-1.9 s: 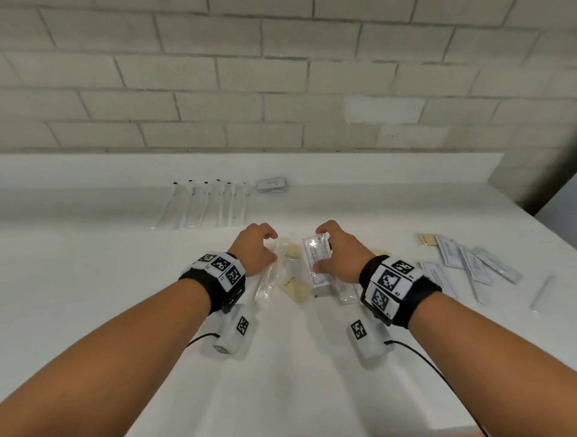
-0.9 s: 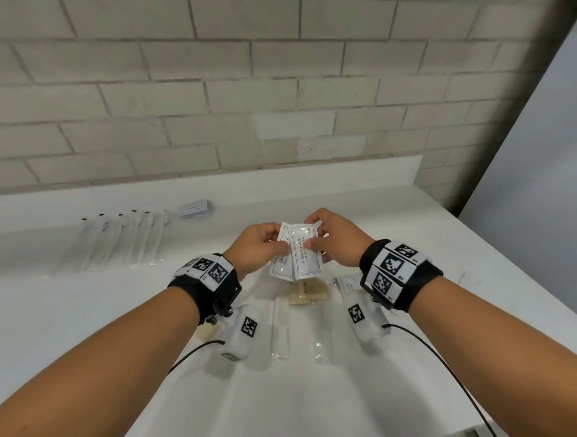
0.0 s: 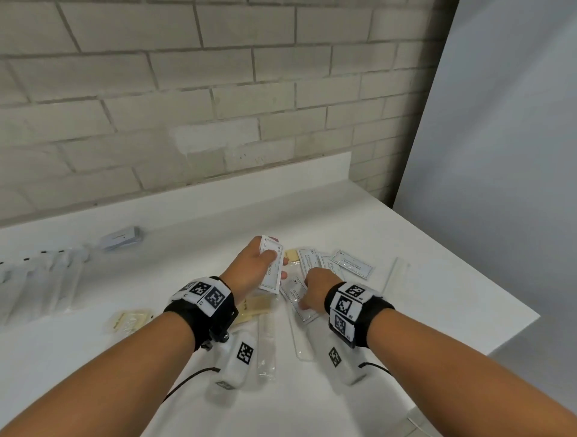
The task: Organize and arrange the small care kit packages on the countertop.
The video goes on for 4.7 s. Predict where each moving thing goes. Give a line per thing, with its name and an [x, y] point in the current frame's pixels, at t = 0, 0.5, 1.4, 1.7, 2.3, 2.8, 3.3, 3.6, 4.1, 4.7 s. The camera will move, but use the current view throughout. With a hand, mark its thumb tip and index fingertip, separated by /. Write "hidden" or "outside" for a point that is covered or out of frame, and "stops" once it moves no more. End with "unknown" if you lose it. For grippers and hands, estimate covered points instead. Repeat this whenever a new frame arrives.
stack of white care kit packets: [271, 264] [310, 261] [301, 250] [264, 231] [197, 230] [185, 229] [190, 230] [183, 229] [164, 232] [161, 246]
stack of white care kit packets: [341, 265] [349, 257] [333, 255] [297, 227] [226, 217] [199, 214] [197, 212] [188, 212] [178, 210] [162, 206]
left hand: [273, 250]/[279, 243] [318, 258]/[295, 251] [310, 254]/[286, 240] [274, 228]/[252, 222] [205, 224]/[190, 221] [187, 227]/[180, 229] [187, 221]/[175, 230] [173, 216]/[159, 227] [149, 230]/[158, 227] [152, 248]/[146, 252]
right hand: [299, 306]/[310, 299] [364, 244]/[365, 253] [342, 261]/[347, 243] [302, 228]/[308, 214] [221, 226]/[223, 229] [193, 227]/[199, 224] [196, 225]/[198, 222] [199, 214]/[198, 215] [161, 228]/[159, 227] [162, 240]/[164, 234]

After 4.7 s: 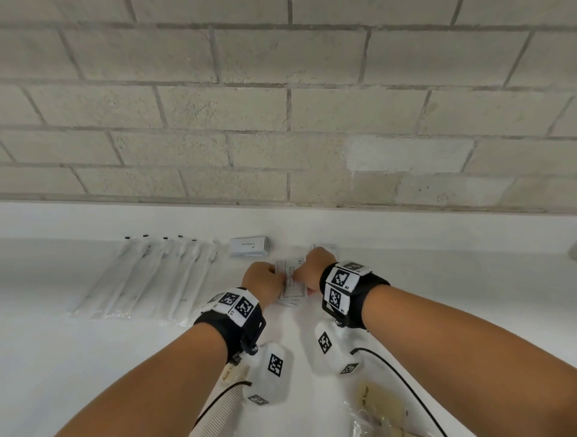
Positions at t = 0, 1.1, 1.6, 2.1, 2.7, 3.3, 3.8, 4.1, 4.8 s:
stack of white care kit packets: [291, 278] [287, 283] [291, 265] [292, 261] [288, 259] [289, 258] [282, 249] stops
stack of white care kit packets: [325, 249] [325, 249] [325, 249] [325, 249] [325, 249] [337, 255] [347, 260] stops
left hand: [279, 274]/[275, 282] [275, 283]/[276, 287] [274, 265]/[273, 271] [277, 251]/[276, 262] [287, 276]/[281, 273] [286, 277]/[275, 248] [325, 253]/[320, 263] [319, 259]/[316, 261] [322, 259]/[318, 261]
right hand: [295, 272]/[301, 268] [293, 290]/[297, 285] [304, 262]/[304, 266] [303, 254]/[304, 261] [291, 280]/[296, 268] [301, 274]/[307, 259] [346, 259]/[359, 258] [341, 269]/[345, 257] [339, 291]/[340, 256]

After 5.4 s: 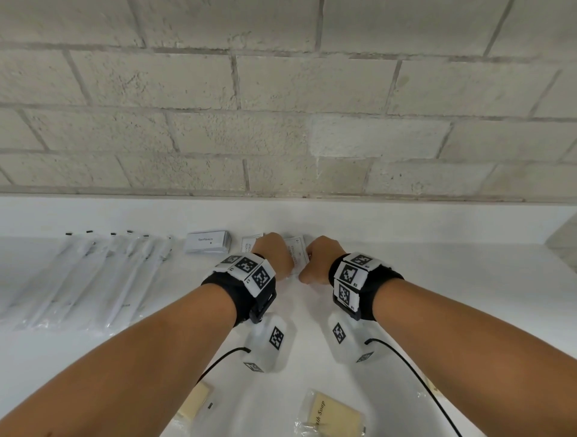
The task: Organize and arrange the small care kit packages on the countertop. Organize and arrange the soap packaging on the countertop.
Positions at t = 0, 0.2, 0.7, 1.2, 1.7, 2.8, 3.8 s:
stack of white care kit packets: [297, 253] [296, 251] [291, 252] [292, 251] [292, 259] [289, 263] [289, 263]
stack of wrapped yellow soaps: [334, 415] [334, 415] [334, 415] [334, 415] [334, 415] outside outside
left hand: [282, 258]/[282, 262] [281, 253]/[282, 255] [278, 251]/[279, 249] [280, 252]/[280, 241] [280, 257]/[277, 233] [348, 431]/[366, 423] outside
right hand: [301, 279]/[303, 265] [299, 278]/[301, 263] [291, 276]/[293, 263] [291, 281]/[296, 265] [296, 286]/[313, 252] outside outside

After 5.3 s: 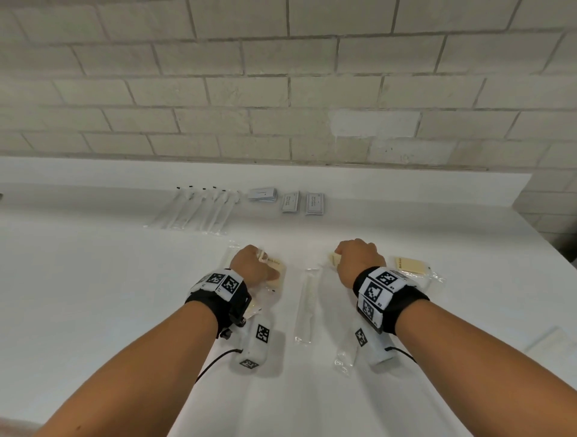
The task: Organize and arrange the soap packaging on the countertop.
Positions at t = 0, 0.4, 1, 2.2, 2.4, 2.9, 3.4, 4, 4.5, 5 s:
stack of wrapped yellow soaps: [271, 268] [260, 244] [229, 252] [347, 242] [365, 248] [386, 231] [414, 263] [405, 237] [390, 216] [382, 226]
stack of wrapped yellow soaps: [336, 259] [287, 250] [238, 294] [376, 244] [391, 254] [424, 237] [458, 247] [432, 246] [428, 221] [402, 220]
left hand: [281, 273]/[268, 261] [276, 256]/[270, 244] [228, 253]/[219, 244] [370, 245]/[372, 240] [391, 250]/[389, 248] [412, 228]/[407, 232] [414, 272]/[400, 266] [415, 264]/[416, 242] [421, 205]/[390, 211] [386, 222]/[385, 218]
right hand: [347, 266]/[338, 253] [287, 256]/[296, 248] [235, 306]/[249, 292] [386, 244]/[379, 240] [396, 248]/[392, 246] [422, 231]/[412, 234] [450, 239]/[452, 243] [427, 245]/[425, 246] [426, 217]/[415, 217] [400, 221]/[390, 217]

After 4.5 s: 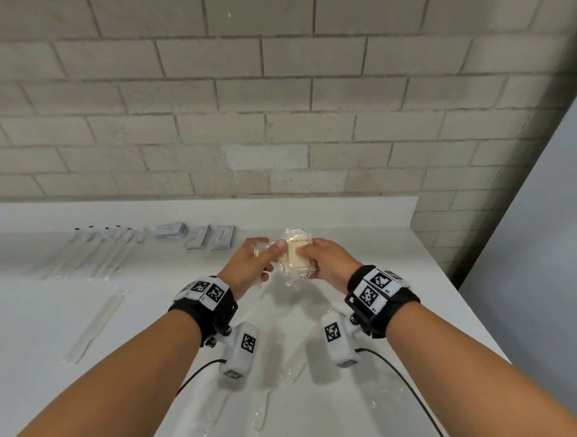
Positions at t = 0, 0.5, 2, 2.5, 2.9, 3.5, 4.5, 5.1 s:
stack of wrapped yellow soaps: [264, 251] [251, 264] [251, 249] [254, 237] [260, 240] [263, 233] [262, 231] [257, 230]
stack of wrapped yellow soaps: [298, 254] [273, 256] [270, 243] [276, 236] [285, 240] [278, 232] stops
left hand: [285, 240]/[272, 244] [254, 260]/[253, 255] [240, 247]/[249, 233] [247, 234]/[244, 223] [250, 234]/[249, 231] [266, 237]/[253, 237] [262, 237]/[246, 221] [264, 234]/[239, 218]
right hand: [297, 250]/[292, 249] [269, 257]/[264, 252] [265, 240]/[269, 246] [274, 233]/[273, 235] [281, 232]/[288, 237] [262, 237]/[277, 234] [265, 235]/[276, 231] [262, 239]/[285, 226]

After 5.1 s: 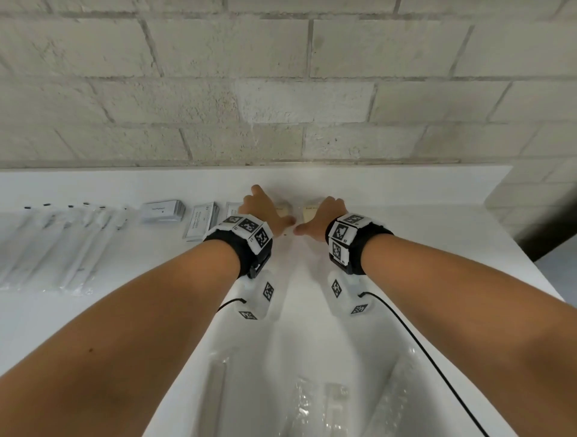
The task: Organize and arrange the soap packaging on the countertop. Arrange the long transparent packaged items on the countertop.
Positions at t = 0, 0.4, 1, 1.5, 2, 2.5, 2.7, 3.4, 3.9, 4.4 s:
bunch of long clear-wrapped combs: [213, 394] [213, 394] [255, 296] [304, 314] [316, 302] [306, 270] [276, 258] [157, 270] [212, 265] [299, 233]
bunch of long clear-wrapped combs: [394, 396] [401, 406] [413, 421] outside outside outside [477, 426] [143, 366] [139, 340] [355, 305]
left hand: [296, 221]/[258, 196] [278, 303]/[248, 276] [213, 433]/[203, 434] outside/[249, 416] outside [297, 418]/[274, 389] [277, 409]/[246, 383] [64, 395]/[32, 416] [96, 378]/[71, 392] [262, 311]/[251, 326]
right hand: [294, 229]/[322, 207] [319, 318]/[343, 293] outside/[415, 410] outside outside outside outside/[471, 429] [171, 372]/[184, 380] [157, 351]/[167, 362] [341, 315]/[361, 334]

